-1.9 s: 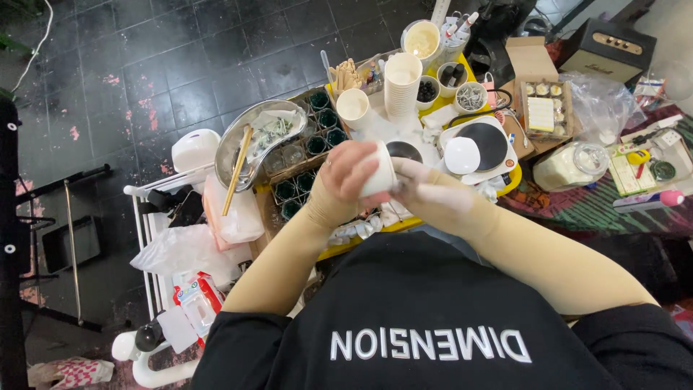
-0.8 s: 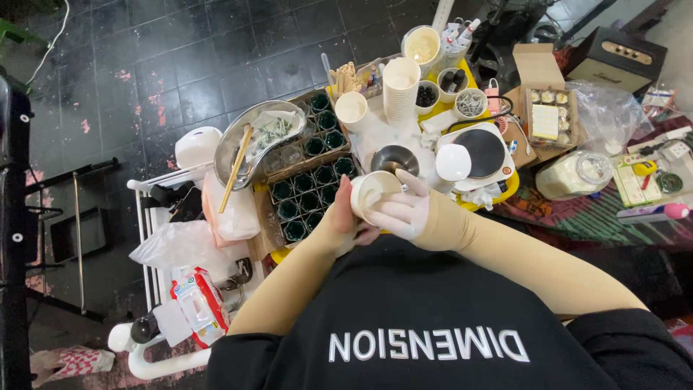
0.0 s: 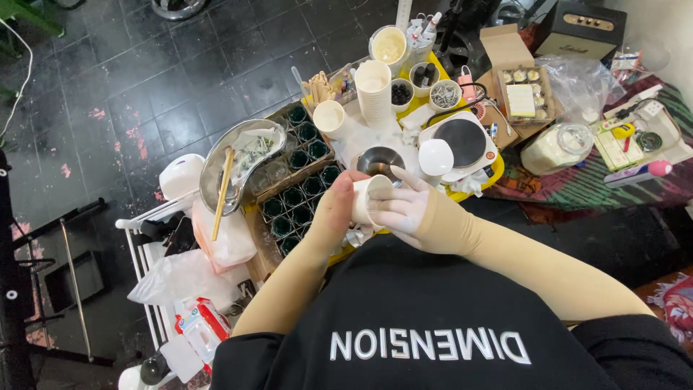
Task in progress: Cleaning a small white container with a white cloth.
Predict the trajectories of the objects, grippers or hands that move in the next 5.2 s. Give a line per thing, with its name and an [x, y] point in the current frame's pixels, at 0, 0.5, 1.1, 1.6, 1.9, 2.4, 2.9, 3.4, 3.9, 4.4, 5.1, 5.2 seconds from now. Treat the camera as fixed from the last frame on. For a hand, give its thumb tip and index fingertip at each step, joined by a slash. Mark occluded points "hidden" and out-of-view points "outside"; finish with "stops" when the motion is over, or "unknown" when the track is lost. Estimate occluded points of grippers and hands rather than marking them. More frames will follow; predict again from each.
white cloth: [363, 230] [399, 230] [462, 193] [503, 177] [505, 181] [499, 191] [461, 194] [444, 195] [449, 198] [453, 190] [452, 188] [413, 192]
small white paper cup: [370, 200] [373, 240] [313, 117] [328, 111] stops
small white paper cup: [372, 78] [372, 78] [372, 78] [372, 78] [372, 78] [369, 72] [411, 113] [425, 113] [432, 127] [411, 118] [397, 178] [384, 187]
left hand: [346, 182]/[373, 186] [352, 242]/[350, 219] [320, 138]/[323, 130] [343, 126]/[337, 114] [379, 105]/[381, 72] [389, 96]/[376, 95] [401, 123]/[426, 104] [427, 126]/[428, 119] [430, 133]/[433, 129] [419, 131]/[407, 92] [401, 209]/[395, 153] [393, 219]/[402, 158]
right hand: [391, 231]/[373, 216] [396, 251]/[380, 238] [481, 202]/[483, 191] [522, 181]/[523, 167] [520, 180]/[513, 153] [502, 186]/[487, 168] [447, 194]/[455, 124] [430, 187]/[434, 132] [431, 191]/[432, 151] [441, 189]/[443, 130] [450, 182]/[447, 146] [422, 207]/[403, 193]

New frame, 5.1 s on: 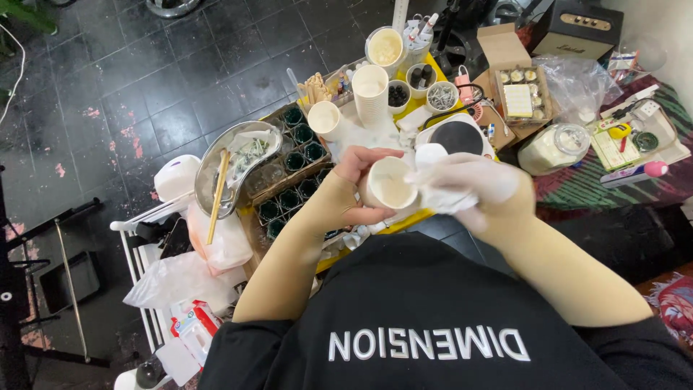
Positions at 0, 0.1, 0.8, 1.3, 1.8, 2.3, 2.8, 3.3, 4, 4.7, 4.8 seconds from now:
white cloth: [444, 195] [404, 198] [373, 210] [376, 205] [380, 215] [397, 209] [399, 185] [409, 212] [422, 198] [429, 230] [435, 221]
small white paper cup: [390, 183] [377, 193] [359, 183] [365, 173] [368, 175] [377, 183] [379, 192] [401, 230] [406, 196] [394, 208] [371, 183]
left hand: [393, 215]/[387, 159] [385, 225]/[393, 164] [335, 182]/[351, 160] [335, 159]/[358, 150] [330, 157]/[361, 150] [354, 189]/[357, 166] [388, 216]/[376, 162] [391, 233]/[387, 191] [399, 215]/[405, 206] [379, 221]/[392, 234] [361, 207]/[365, 214]
right hand: [442, 188]/[438, 153] [414, 213]/[394, 200] [379, 224]/[367, 187] [364, 231]/[357, 180] [378, 246]/[364, 182] [384, 229]/[369, 196] [412, 212]/[394, 210] [421, 237]/[401, 223] [422, 218]/[411, 187] [432, 234]/[402, 221] [441, 236]/[411, 221]

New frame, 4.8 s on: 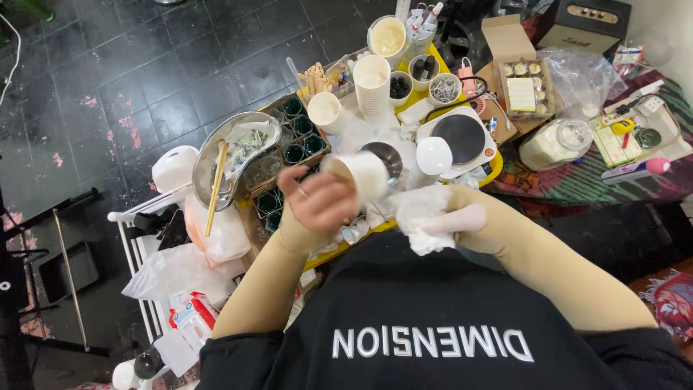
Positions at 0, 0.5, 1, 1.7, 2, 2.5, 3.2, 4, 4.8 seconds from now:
white cloth: [423, 218] [472, 219] [479, 210] [489, 196] [517, 154] [417, 192] [418, 215] [378, 208] [379, 205]
small white paper cup: [357, 179] [318, 103] [324, 103] [323, 116] stops
small white paper cup: [371, 71] [371, 71] [371, 71] [365, 75] [397, 153] [391, 198] [384, 210] [346, 203] [356, 203]
left hand: [350, 203]/[353, 210] [322, 124]/[331, 111] [350, 114]/[340, 89] [385, 94]/[375, 89] [410, 170]/[380, 120] [411, 228]/[396, 151] [410, 253]/[384, 219] [370, 226]/[354, 219] [360, 230]/[349, 204]
right hand: [428, 233]/[400, 218] [491, 214]/[464, 195] [498, 204]/[472, 189] [497, 190]/[476, 185] [512, 167]/[508, 151] [424, 206]/[413, 195] [472, 242]/[395, 230] [385, 250]/[348, 211] [368, 220]/[356, 215]

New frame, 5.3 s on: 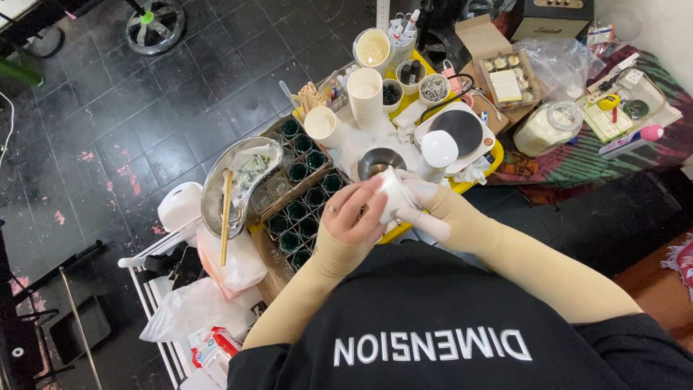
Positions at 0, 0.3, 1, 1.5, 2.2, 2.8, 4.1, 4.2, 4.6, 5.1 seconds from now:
white cloth: [405, 197] [403, 214] [424, 175] [437, 186] [437, 170] [485, 178] [514, 177] [515, 171] [487, 143] [474, 139]
small white paper cup: [390, 198] [394, 240] [408, 200] [410, 188] [422, 188] [337, 128] [343, 120] stops
small white paper cup: [365, 85] [365, 85] [365, 85] [365, 85] [365, 85] [365, 85] [366, 74] [360, 74] [441, 141] [458, 174]
left hand: [378, 220]/[378, 188] [381, 231]/[376, 195] [398, 210]/[376, 162] [399, 201]/[413, 187] [429, 218]/[434, 208] [347, 164]/[352, 151] [383, 98]/[377, 96] [383, 93]/[376, 93] [442, 155]/[448, 137] [442, 204]/[465, 198]
right hand: [402, 217]/[385, 208] [412, 243]/[391, 230] [455, 173]/[436, 163] [453, 190]/[417, 165] [446, 210]/[434, 192] [492, 195]/[460, 184] [527, 174]/[509, 158] [528, 177]/[509, 163] [499, 153]/[488, 128] [466, 166]/[452, 142]

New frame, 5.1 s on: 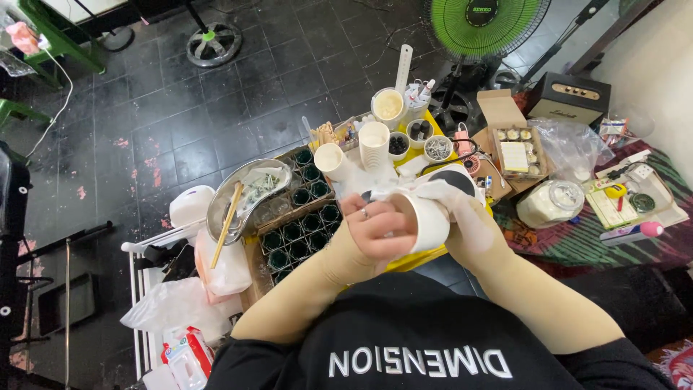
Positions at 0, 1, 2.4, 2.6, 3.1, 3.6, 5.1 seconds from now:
white cloth: [439, 193] [436, 216] [387, 246] [394, 235] [386, 246] stops
small white paper cup: [418, 222] [398, 230] [370, 216] [363, 212] [370, 222] stops
left hand: [399, 247]/[416, 245] [410, 266]/[390, 197] [359, 210]/[380, 194] [369, 234]/[359, 190] [353, 192]/[379, 204] [346, 187]/[376, 197] [336, 221]/[375, 189]
right hand: [427, 216]/[420, 191] [449, 222]/[429, 212] [407, 258]/[379, 236] [389, 252]/[364, 233] [391, 248]/[364, 238] [389, 231]/[366, 228] [382, 242]/[373, 241]

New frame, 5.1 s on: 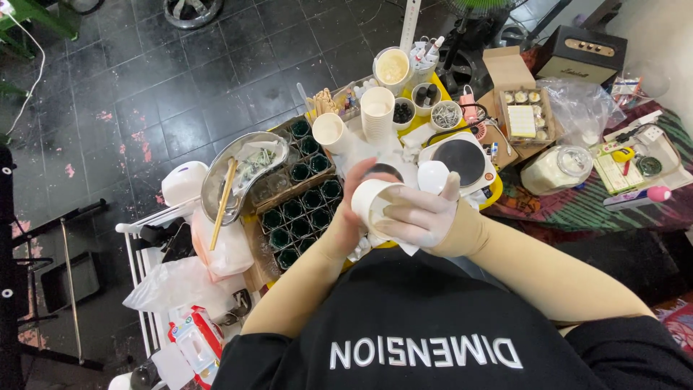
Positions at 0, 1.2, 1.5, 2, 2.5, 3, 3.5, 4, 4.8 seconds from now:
white cloth: [394, 227] [385, 218] [378, 220] [370, 209] [370, 214] [388, 204] [388, 217] [446, 177] [469, 195]
small white paper cup: [376, 205] [375, 190] [369, 191] [372, 197] [366, 192] [364, 194] [378, 228] [350, 169] [334, 124]
left hand: [343, 208]/[383, 170] [361, 182]/[374, 168] [345, 184]/[366, 166] [343, 166]/[375, 169] [331, 180]/[360, 168] [372, 221]/[347, 178] [359, 215]/[373, 178] [359, 190]/[350, 181] [354, 133]/[338, 116]
right hand: [391, 226]/[382, 226] [395, 213]/[387, 202] [385, 223]/[371, 206] [388, 225]/[364, 216] [374, 228]/[364, 211] [385, 219]/[377, 203] [394, 249]/[383, 233] [460, 192]/[455, 143] [481, 206]/[477, 164]

